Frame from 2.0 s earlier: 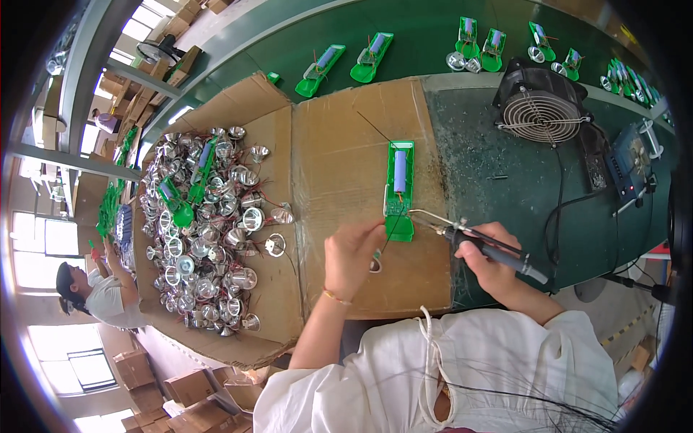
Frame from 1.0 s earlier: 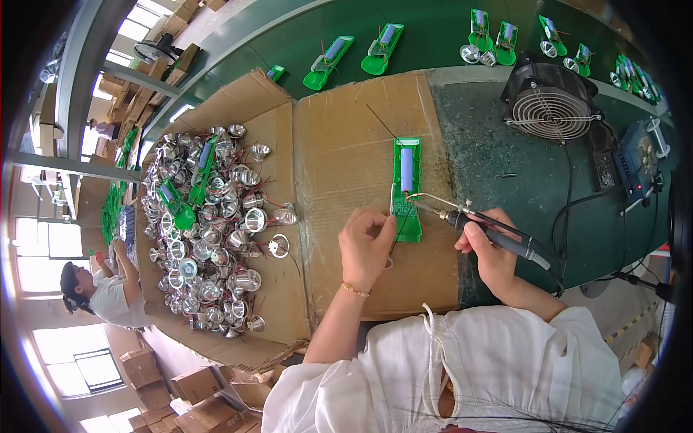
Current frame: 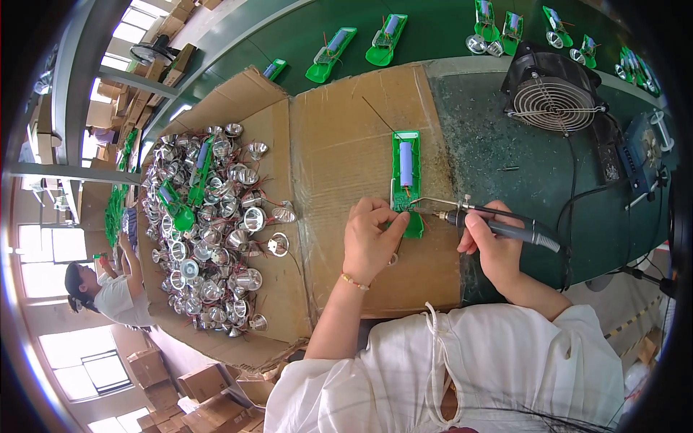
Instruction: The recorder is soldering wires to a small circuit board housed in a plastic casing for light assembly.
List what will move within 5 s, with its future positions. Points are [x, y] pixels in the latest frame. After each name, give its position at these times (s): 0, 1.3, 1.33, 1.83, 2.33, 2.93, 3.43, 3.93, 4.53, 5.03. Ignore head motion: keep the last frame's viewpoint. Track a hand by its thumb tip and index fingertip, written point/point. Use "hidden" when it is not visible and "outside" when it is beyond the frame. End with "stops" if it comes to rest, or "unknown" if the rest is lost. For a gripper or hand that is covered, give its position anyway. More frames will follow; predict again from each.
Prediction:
soldering iron: [498, 227] [522, 230] [523, 230] [515, 232] [520, 218] [519, 230] [499, 242] [506, 241] [501, 241] [496, 230]
green casing with battery: [406, 184] [413, 144] [418, 129] [467, 24] stops
green casing with battery: [386, 40] [386, 40] [386, 40] [386, 40] [395, 126] [407, 184] stops
silver reflector cup with wires: [392, 259] [421, 215] [426, 194] [447, 46] stops
silver reflector cup with wires: [283, 213] [283, 213] [283, 213] [283, 213] [283, 213] [324, 210] [408, 254] stops
left hand: [405, 216]/[399, 219] [411, 171]/[384, 182] [411, 159]/[383, 171] [378, 16]/[369, 12] [380, 153]/[378, 162] [317, 198]/[318, 200] [406, 218]/[400, 220] stops
right hand: [468, 218]/[472, 222] [497, 215]/[500, 214] [495, 215]/[498, 214] [491, 222]/[494, 217] [502, 206]/[503, 205] [500, 218]/[502, 213] [472, 234]/[478, 227] [481, 230]/[484, 223] [474, 234]/[479, 227] [468, 223]/[472, 219]

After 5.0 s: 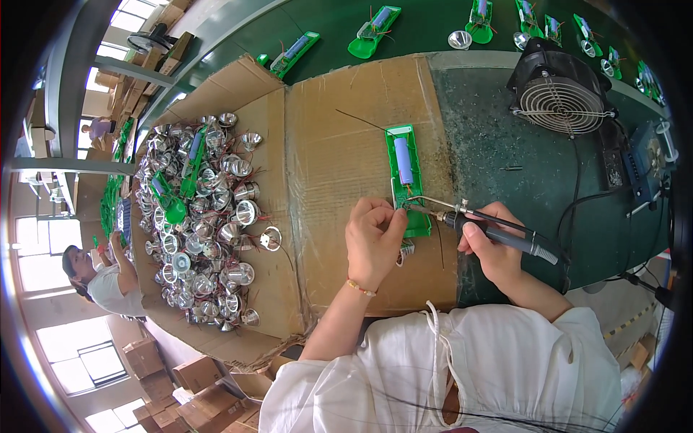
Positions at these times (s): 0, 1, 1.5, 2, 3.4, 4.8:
soldering iron: [496, 233] [501, 243] [520, 244] [529, 225] [532, 207] [492, 241]
green casing with battery: [406, 181] [406, 181] [406, 181] [419, 137] [470, 14] [470, 14]
silver reflector cup with wires: [405, 252] [407, 250] [408, 250] [429, 195] [456, 35] [456, 35]
left hand: [401, 213]/[396, 218] [405, 212]/[399, 218] [403, 212]/[396, 217] [404, 176]/[398, 180] [260, 169]/[246, 157] [386, 210]/[381, 208]
right hand: [468, 223]/[472, 219] [473, 233]/[479, 226] [494, 230]/[498, 222] [502, 207]/[505, 206] [514, 192]/[512, 193] [462, 234]/[471, 223]

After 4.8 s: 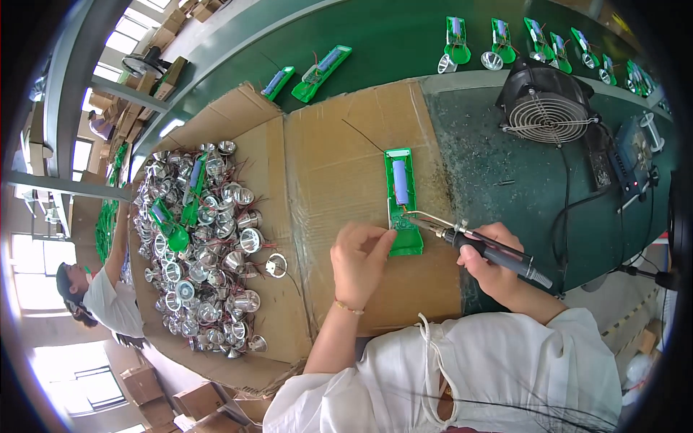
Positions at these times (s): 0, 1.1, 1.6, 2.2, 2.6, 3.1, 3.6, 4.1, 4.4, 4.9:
soldering iron: [493, 253] [501, 255] [501, 252] [489, 254] [489, 252] [494, 249] [513, 225] [506, 223] [508, 222] [519, 214]
green casing with battery: [402, 201] [402, 201] [402, 201] [402, 201] [402, 201] [402, 201] [407, 130] [437, 40] stops
green casing with battery: [321, 74] [321, 74] [321, 74] [321, 74] [321, 74] [321, 74] [321, 74] [377, 46] [368, 68] [392, 204]
silver reflector cup with wires: hidden hidden [382, 263] hidden hidden hidden [418, 198] [429, 70] stops
left hand: [389, 232]/[385, 231] [400, 237]/[393, 237] [403, 249]/[401, 235] [395, 229]/[387, 233] [396, 230]/[388, 233] [393, 230]/[386, 235] [377, 165]/[368, 165] [360, 57]/[351, 34] [353, 102]/[347, 70] [315, 257]/[263, 251]
right hand: [464, 249]/[471, 238] [475, 247]/[481, 238] [474, 244]/[480, 237] [459, 247]/[465, 238] [459, 244]/[464, 238] [469, 241]/[473, 234] [494, 213]/[494, 210] [485, 212]/[485, 209] [487, 210]/[488, 206] [494, 204]/[495, 202]

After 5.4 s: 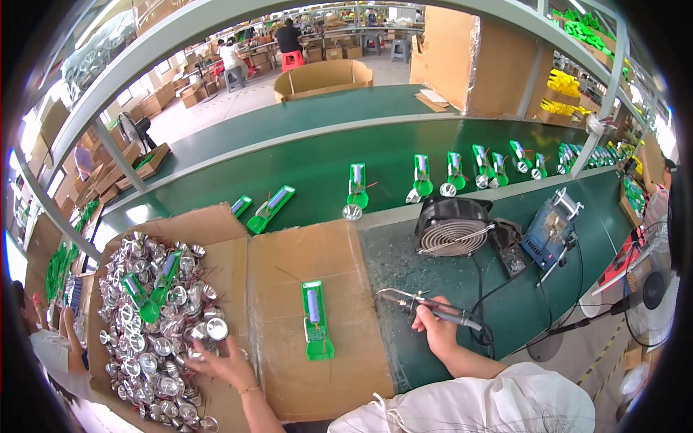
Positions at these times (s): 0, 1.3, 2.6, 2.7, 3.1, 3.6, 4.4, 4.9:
soldering iron: [442, 313] [436, 327] [420, 333] [422, 332] [414, 333] [407, 329] [434, 314] [427, 316]
green casing with battery: [316, 320] [316, 320] [316, 320] [316, 320] [316, 320] [316, 320] [333, 297] [350, 194]
green casing with battery: [271, 209] [271, 209] [271, 209] [271, 209] [271, 209] [271, 209] [271, 209] [306, 190]
silver reflector cup with wires: hidden [316, 334] [331, 351] [331, 346] [338, 344] [336, 342] [344, 340] [310, 208]
left hand: [227, 338]/[193, 335] [306, 314]/[305, 320] [332, 331]/[328, 331] [329, 337]/[326, 333] [333, 334]/[328, 339] [334, 333]/[330, 340] [332, 324]/[326, 332] [300, 208]/[289, 194]
right hand: [420, 305]/[423, 305] [413, 325]/[416, 318] [396, 330]/[398, 325] [397, 329]/[400, 325] [389, 330]/[393, 325] [382, 328]/[386, 325] [413, 309]/[415, 306] [404, 311]/[408, 310]

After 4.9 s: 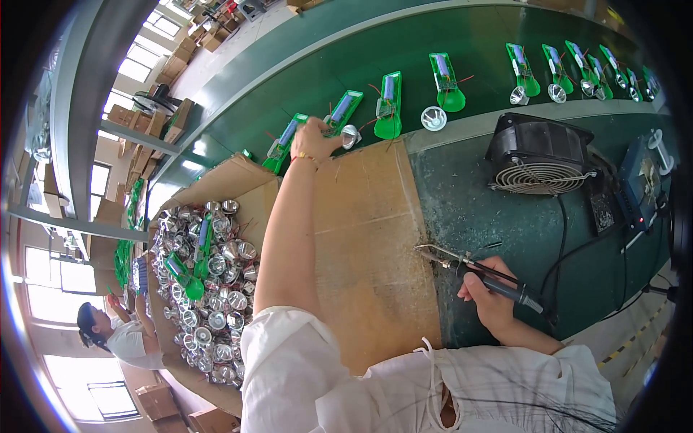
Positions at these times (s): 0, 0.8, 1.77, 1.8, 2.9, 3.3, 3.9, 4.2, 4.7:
soldering iron: [495, 283] [501, 279] [499, 281] [499, 282] [499, 304] [467, 323] [463, 321] [471, 319] [463, 315]
green casing with battery: [340, 115] [378, 276] stops
silver reflector cup with wires: [349, 136] [344, 179] stops
silver reflector cup with wires: hidden hidden [273, 273] [273, 272] [347, 323] hidden hidden hidden hidden
silver reflector cup with wires: hidden hidden [298, 282] [312, 287] stops
left hand: [340, 134]/[324, 119] [299, 275]/[285, 257] [296, 302]/[301, 281] [300, 302]/[306, 285] [375, 335]/[378, 323] [373, 310]/[369, 310] [380, 309]/[376, 312] [380, 309]/[377, 311] [376, 302]/[372, 306]
right hand: [468, 274]/[473, 270] [478, 266]/[479, 262] [476, 270]/[478, 266] [475, 270]/[477, 266] [474, 293]/[477, 283] [441, 318]/[449, 306] [437, 317]/[443, 308] [445, 312]/[451, 304] [436, 309]/[442, 303]

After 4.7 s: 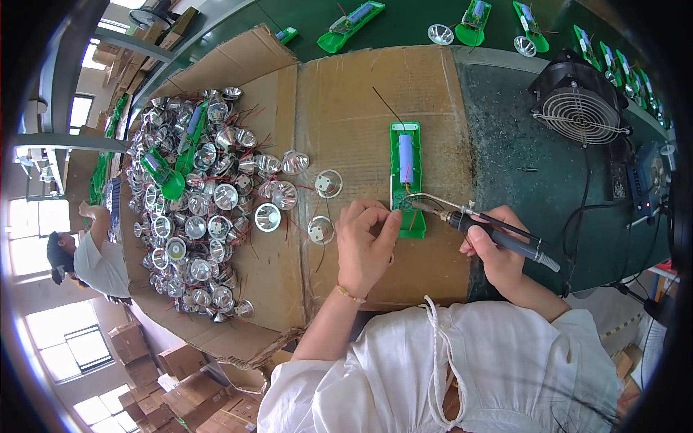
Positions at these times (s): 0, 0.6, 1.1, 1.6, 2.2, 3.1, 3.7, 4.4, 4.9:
soldering iron: [500, 237] [497, 236] [517, 233] [543, 217] [548, 212] [544, 222] [517, 253] [512, 246] [519, 248]
green casing with battery: [406, 180] [406, 180] [406, 180] [428, 26] [456, 10] stops
green casing with battery: [350, 27] [350, 27] [350, 27] [350, 27] [410, 126] [419, 185] stops
silver reflector cup with wires: hidden hidden [394, 246] [414, 73] [424, 35] stops
silver reflector cup with wires: [328, 183] [328, 183] [328, 183] [328, 183] [328, 183] [368, 228] [393, 256] hidden hidden
left hand: [397, 214]/[390, 219] [397, 216]/[392, 220] [394, 211]/[388, 214] [400, 51]/[392, 51] [420, 174]/[389, 151] [357, 180]/[357, 161] [400, 223]/[395, 223] [405, 216]/[398, 220] [399, 218]/[395, 219]
right hand: [473, 227]/[476, 222] [470, 226]/[472, 222] [491, 217]/[494, 212] [520, 197]/[521, 194] [527, 193]/[527, 189] [520, 203]/[521, 199] [490, 243]/[495, 232] [485, 233]/[488, 229] [494, 235]/[496, 229]

